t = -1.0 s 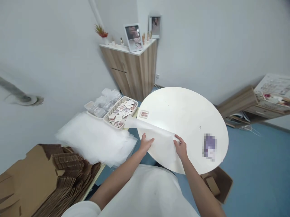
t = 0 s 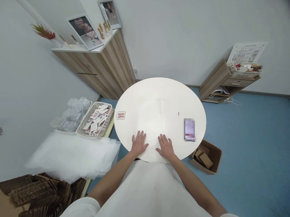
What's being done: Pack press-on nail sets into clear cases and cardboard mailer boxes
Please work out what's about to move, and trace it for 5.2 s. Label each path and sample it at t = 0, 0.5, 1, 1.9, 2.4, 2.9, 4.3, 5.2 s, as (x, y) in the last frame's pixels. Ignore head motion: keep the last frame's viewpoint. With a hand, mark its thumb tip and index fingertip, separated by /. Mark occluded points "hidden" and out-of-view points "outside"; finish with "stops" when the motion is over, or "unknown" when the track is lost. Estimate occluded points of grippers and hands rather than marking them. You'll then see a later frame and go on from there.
clear case of press-on nails: (121, 115) (121, 115) (121, 116) (146, 128) (155, 133) (154, 133) (154, 140) (150, 146)
left hand: (147, 143)/(147, 134) (149, 143)/(149, 132) (125, 126)/(121, 119) (142, 133)/(143, 128) (151, 138)/(151, 133) (148, 150)/(149, 142) (145, 137)/(146, 133) (146, 153)/(150, 145)
right hand: (157, 149)/(158, 137) (161, 144)/(163, 134) (133, 130)/(136, 121) (146, 139)/(149, 131) (158, 144)/(158, 135) (155, 157)/(155, 148) (164, 143)/(164, 139) (152, 154)/(153, 147)

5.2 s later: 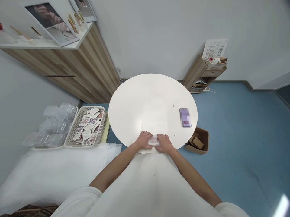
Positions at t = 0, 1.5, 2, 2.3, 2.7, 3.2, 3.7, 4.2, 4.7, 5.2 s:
white foam wrapping sheet: (154, 124) (153, 123) (153, 129) (152, 128) (152, 129) (150, 129) (152, 131) (151, 129) (152, 128) (152, 127)
left hand: (152, 147)/(153, 139) (144, 134)/(142, 127) (150, 146)/(152, 138) (150, 140)/(150, 137) (141, 134)/(139, 137) (147, 138)/(145, 128) (149, 141)/(149, 135) (142, 132)/(141, 133) (142, 127)/(138, 124) (153, 140)/(154, 131)
right hand: (157, 147)/(156, 140) (165, 133)/(167, 127) (157, 146)/(156, 139) (158, 139)/(157, 137) (163, 131)/(163, 134) (156, 139)/(155, 130) (156, 141)/(155, 137) (158, 129)/(158, 129) (163, 129)/(164, 125) unknown

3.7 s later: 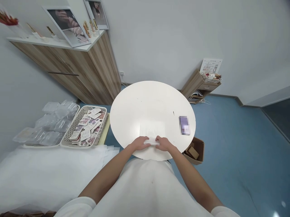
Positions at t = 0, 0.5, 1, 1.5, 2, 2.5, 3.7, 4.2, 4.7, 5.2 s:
white foam wrapping sheet: (152, 136) (151, 134) (152, 132) (153, 131) (153, 136) (150, 136) (145, 138) (147, 137) stops
left hand: (150, 145)/(150, 139) (143, 135)/(142, 137) (143, 131)/(139, 128) (153, 144)/(155, 135) (153, 150)/(155, 140) (152, 151)/(155, 140) (141, 142)/(137, 140) (144, 142)/(143, 143) (147, 139)/(146, 145) (146, 146)/(150, 140)
right hand: (157, 146)/(156, 142) (159, 134)/(159, 134) (164, 135)/(164, 130) unknown

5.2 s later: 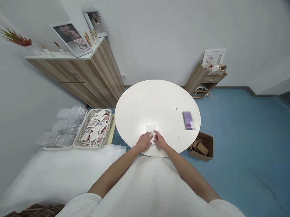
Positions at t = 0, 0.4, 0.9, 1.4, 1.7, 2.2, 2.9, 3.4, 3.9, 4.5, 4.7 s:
white foam wrapping sheet: (151, 133) (152, 133) (153, 139) (153, 135) (153, 135) (151, 134) (125, 122) (123, 119) stops
left hand: (151, 144)/(154, 137) (151, 143)/(153, 134) (154, 142)/(155, 140) (149, 139)/(149, 136) (150, 140)/(149, 136) (149, 139)/(146, 136) (124, 127)/(120, 124) (122, 125)/(119, 121) (125, 135)/(123, 132) (95, 187)/(93, 178) outside
right hand: (155, 141)/(154, 133) (153, 145)/(151, 134) (155, 146)/(155, 145) (154, 133)/(154, 130) (156, 144)/(155, 137) (154, 141)/(153, 135) (127, 129)/(128, 123) (124, 127)/(126, 120) (131, 136)/(132, 126) (108, 172)/(104, 169) (67, 207)/(64, 198)

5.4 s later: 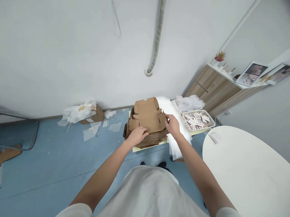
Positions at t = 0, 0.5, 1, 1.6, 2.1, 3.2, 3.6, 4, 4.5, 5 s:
brown cardboard mailer box: (147, 116) (149, 114) (163, 120) (191, 137) (238, 174) (241, 180) (238, 178) (236, 177) (234, 178) (226, 174)
left hand: (148, 132)/(148, 131) (144, 128)/(146, 128) (159, 141)/(161, 144) (173, 143)/(171, 135) (220, 166)/(222, 160) (220, 180)/(227, 176) (221, 180)/(231, 176) (223, 180)/(239, 172) (219, 180)/(235, 176) (208, 162)/(211, 151)
right hand: (167, 119)/(165, 116) (160, 132)/(160, 128) (176, 133)/(183, 122) (216, 153)/(218, 143) (268, 209)/(255, 198) (261, 212)/outside (265, 195)/(258, 194) (259, 195)/(253, 195) (233, 195)/(249, 189) (222, 192)/(239, 187)

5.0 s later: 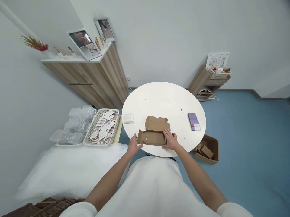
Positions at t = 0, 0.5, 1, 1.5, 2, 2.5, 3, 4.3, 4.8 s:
brown cardboard mailer box: (155, 131) (154, 132) (153, 135) (153, 135) (155, 134) (156, 134) (158, 131) (165, 121) (165, 121)
left hand: (142, 144)/(136, 133) (148, 142)/(145, 137) (143, 142)/(143, 140) (149, 149)/(144, 132) (151, 151)/(147, 131) (153, 151)/(149, 132) (155, 150)/(149, 132) (158, 138)/(153, 130) (126, 122)/(121, 120)
right hand: (163, 147)/(163, 130) (160, 148)/(160, 132) (161, 153)/(159, 133) (161, 153)/(159, 133) (174, 139)/(175, 136) (166, 141)/(167, 140) (167, 139)/(168, 139) (174, 135)/(179, 128) (137, 123)/(139, 121)

